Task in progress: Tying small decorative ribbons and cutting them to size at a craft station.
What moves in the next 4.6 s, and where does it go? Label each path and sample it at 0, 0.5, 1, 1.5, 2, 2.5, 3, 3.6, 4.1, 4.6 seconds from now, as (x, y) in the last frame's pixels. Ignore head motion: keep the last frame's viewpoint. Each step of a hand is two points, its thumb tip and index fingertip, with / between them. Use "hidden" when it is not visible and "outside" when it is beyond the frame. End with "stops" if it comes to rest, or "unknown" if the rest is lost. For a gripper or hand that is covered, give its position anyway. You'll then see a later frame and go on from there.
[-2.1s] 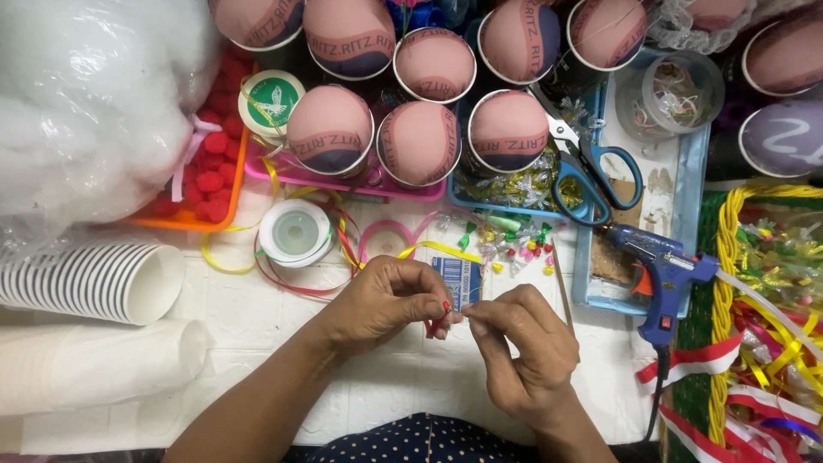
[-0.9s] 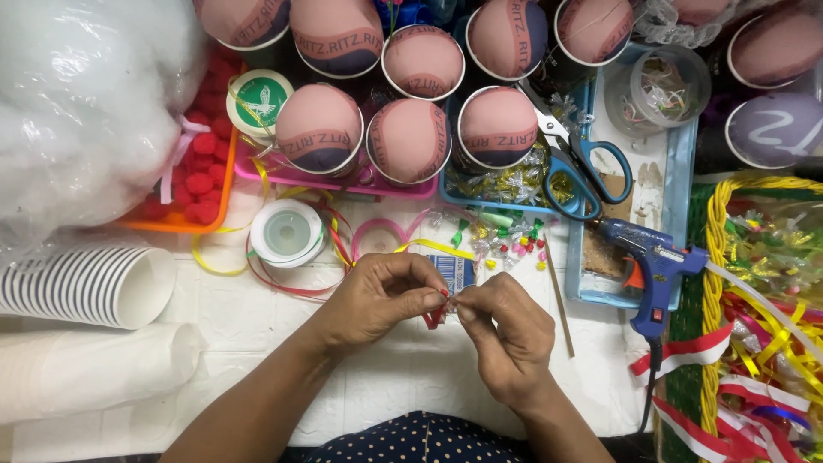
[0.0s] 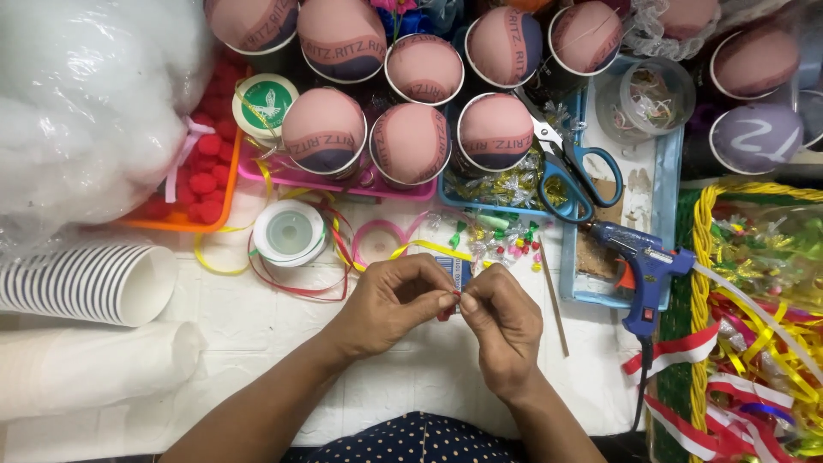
long thin red ribbon: (444, 313) (437, 306) (433, 318) (432, 323) (422, 305) (427, 304) (426, 312) (425, 325) stops
small red ribbon rosette: (455, 295) (449, 284) (448, 289) (454, 291) (434, 264) (437, 270) (438, 281) (442, 300) (443, 303) (444, 296)
sewing needle with thread: (459, 295) (460, 285) (453, 284) (480, 270) (473, 274) (467, 278) (461, 281) (457, 300) (456, 302) (456, 295)
left hand: (453, 298)/(452, 302) (446, 285)/(445, 289) (445, 289)/(449, 293) (447, 298)/(452, 296) (428, 270)/(431, 266) (436, 274)/(439, 276) (433, 282)/(440, 286) (438, 302)/(443, 305) (439, 304)/(443, 307) (443, 297)/(442, 307)
right hand: (466, 297)/(464, 312) (467, 288)/(467, 303) (456, 283)/(460, 297) (533, 257)/(518, 265) outside outside (470, 287)/(466, 297) (474, 298)/(468, 304) (470, 297)/(466, 301) (474, 288)/(469, 292)

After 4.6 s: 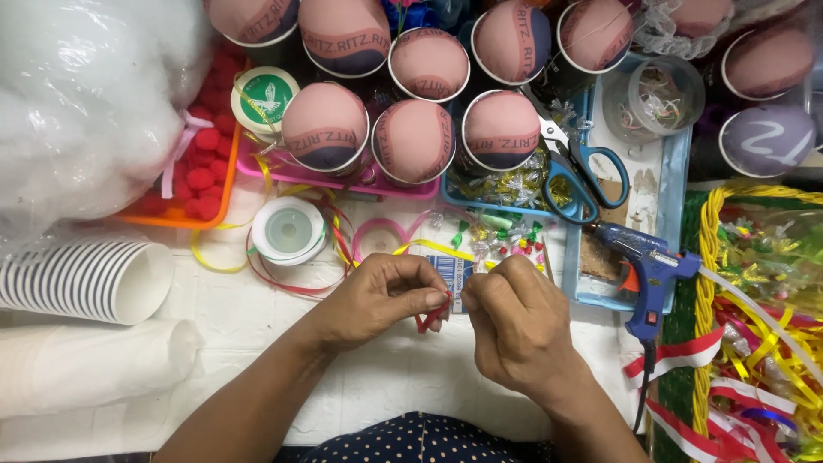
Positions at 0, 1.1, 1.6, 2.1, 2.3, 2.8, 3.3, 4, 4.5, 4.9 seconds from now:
long thin red ribbon: (423, 323) (427, 327) (426, 325) (430, 328) (428, 324) (424, 313) (430, 308) (431, 308) (425, 303) (421, 304)
small red ribbon rosette: (446, 296) (450, 306) (450, 300) (452, 307) (451, 299) (446, 274) (446, 270) (448, 272) (445, 269) (437, 258)
sewing needle with thread: (459, 295) (454, 305) (459, 297) (456, 306) (459, 297) (437, 287) (440, 282) (441, 287) (437, 296) hidden
left hand: (445, 297)/(444, 307) (447, 305)/(447, 316) (446, 303)/(447, 310) (449, 306)/(447, 316) (447, 302)/(452, 305) (441, 277)/(447, 279) (447, 273)/(449, 273) (445, 272)/(445, 280) (442, 273)/(442, 275) (431, 263)/(435, 260)
right hand: (477, 288)/(472, 292) (472, 300)/(469, 314) (479, 291)/(481, 297) (475, 302)/(475, 319) (470, 288)/(471, 290) (479, 278)/(466, 263) (448, 279)/(443, 285) (456, 292)/(443, 281) (425, 346)/(420, 343) (446, 394)/(440, 405)

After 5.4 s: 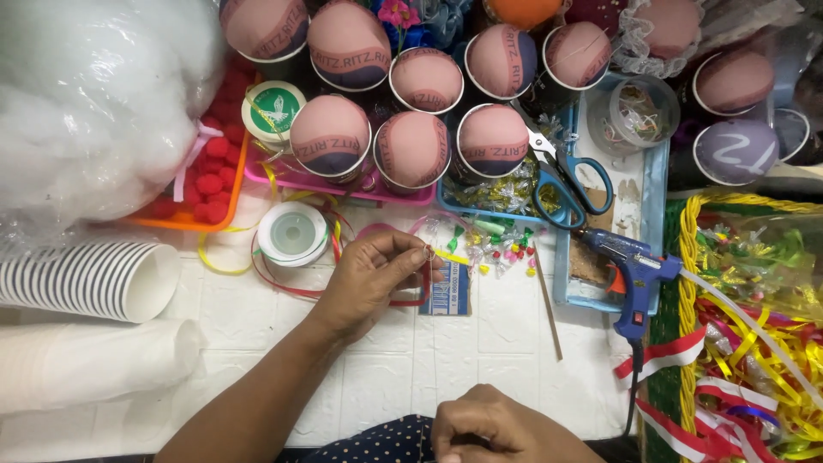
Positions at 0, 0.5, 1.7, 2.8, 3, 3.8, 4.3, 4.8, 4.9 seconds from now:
long thin red ribbon: (417, 301) (417, 297) (427, 308) (415, 312) (413, 309) (413, 314) (413, 316) (416, 325) (415, 324)
small red ribbon rosette: (428, 250) (421, 241) (446, 276) (435, 266) (425, 255) (437, 268) (440, 270) (451, 278) (448, 275)
sewing needle with thread: hidden hidden (452, 275) hidden hidden (517, 106) (516, 128) stops
left hand: (422, 255)/(426, 255) (415, 245)/(420, 247) (445, 278)/(449, 276) (429, 266)/(431, 266) (421, 259)/(422, 258) (431, 273)/(437, 271) (435, 275)/(441, 274) (443, 284)/(449, 280) (443, 281)/(448, 280)
right hand: (435, 453)/outside outside (466, 279)/(448, 248) unknown

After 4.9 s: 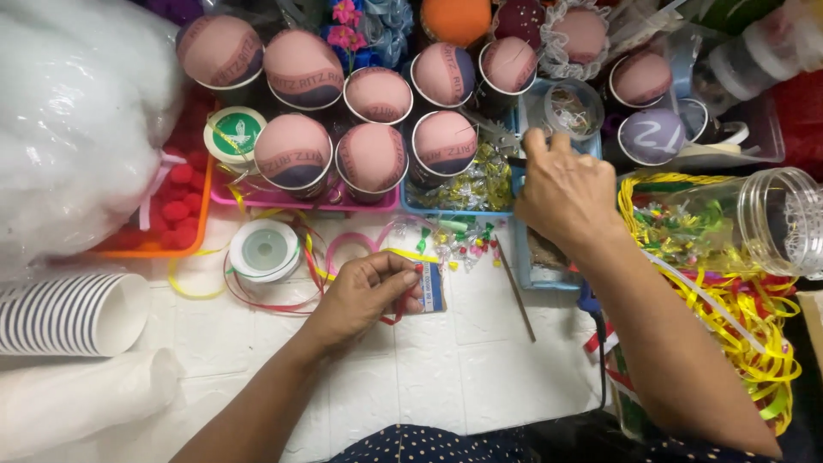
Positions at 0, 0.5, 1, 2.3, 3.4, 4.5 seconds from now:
blue-handled scissors: (517, 165) (581, 245) (490, 350) (467, 323) (461, 321) (479, 307)
left hand: (413, 275)/(418, 275) (416, 272)/(420, 265) (414, 276)/(419, 257) (417, 292)/(434, 277) (416, 295)/(431, 276) (404, 265)/(417, 260)
right hand: (537, 191)/(537, 154) (602, 285)/(620, 260) (506, 379)/(494, 368) (498, 343)/(467, 350) (480, 346)/(470, 351) (507, 337)/(467, 349)

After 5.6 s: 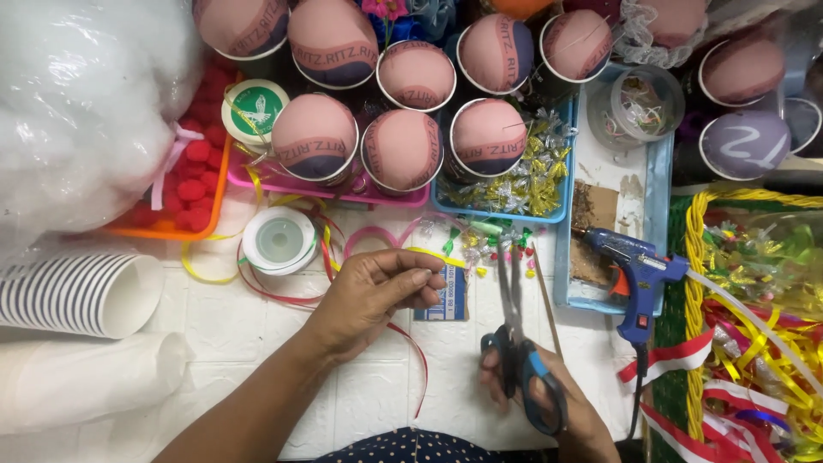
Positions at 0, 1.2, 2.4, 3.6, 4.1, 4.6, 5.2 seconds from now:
blue-handled scissors: (517, 337) (521, 327) (477, 357) (504, 349) (628, 364) (621, 362) (595, 355)
left hand: (426, 277)/(439, 265) (426, 280)/(419, 267) (430, 287)/(418, 274) (425, 270)/(435, 261) (512, 294)/(518, 292) (498, 248)/(503, 239) (508, 257)/(506, 251)
right hand: (533, 381)/(486, 363) (523, 370)/(491, 348) (476, 388)/(471, 392) (509, 396)/(488, 381) (625, 408)/(577, 368) (619, 407)/(577, 367) (594, 397)/(562, 359)

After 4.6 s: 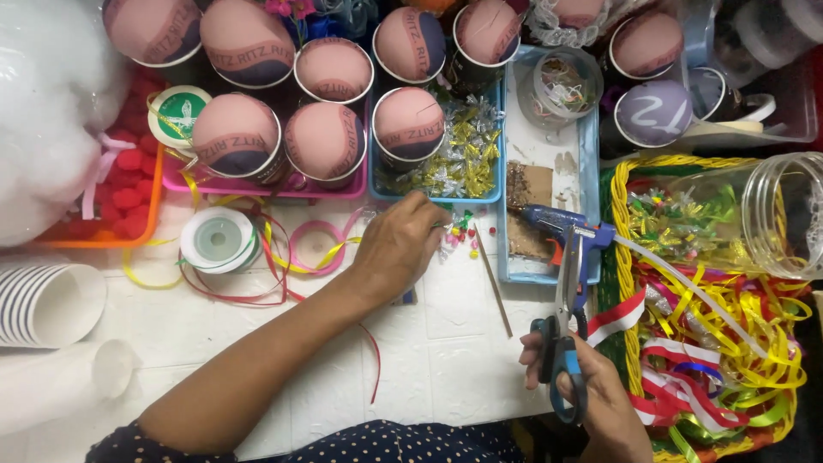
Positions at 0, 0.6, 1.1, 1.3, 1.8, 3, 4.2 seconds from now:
blue-handled scissors: (562, 328) (537, 324) (523, 323) (522, 324) (518, 324) stops
left hand: (442, 231)/(445, 222) (454, 239)/(453, 234) (445, 242)/(441, 222) (423, 225)/(417, 226) (456, 249)/(453, 252) (453, 223)/(460, 224) (464, 222)/(468, 227)
right hand: (558, 369)/(526, 338) (535, 362)/(510, 332) (526, 355)/(500, 333) (524, 357)/(500, 334) (521, 356)/(496, 334) stops

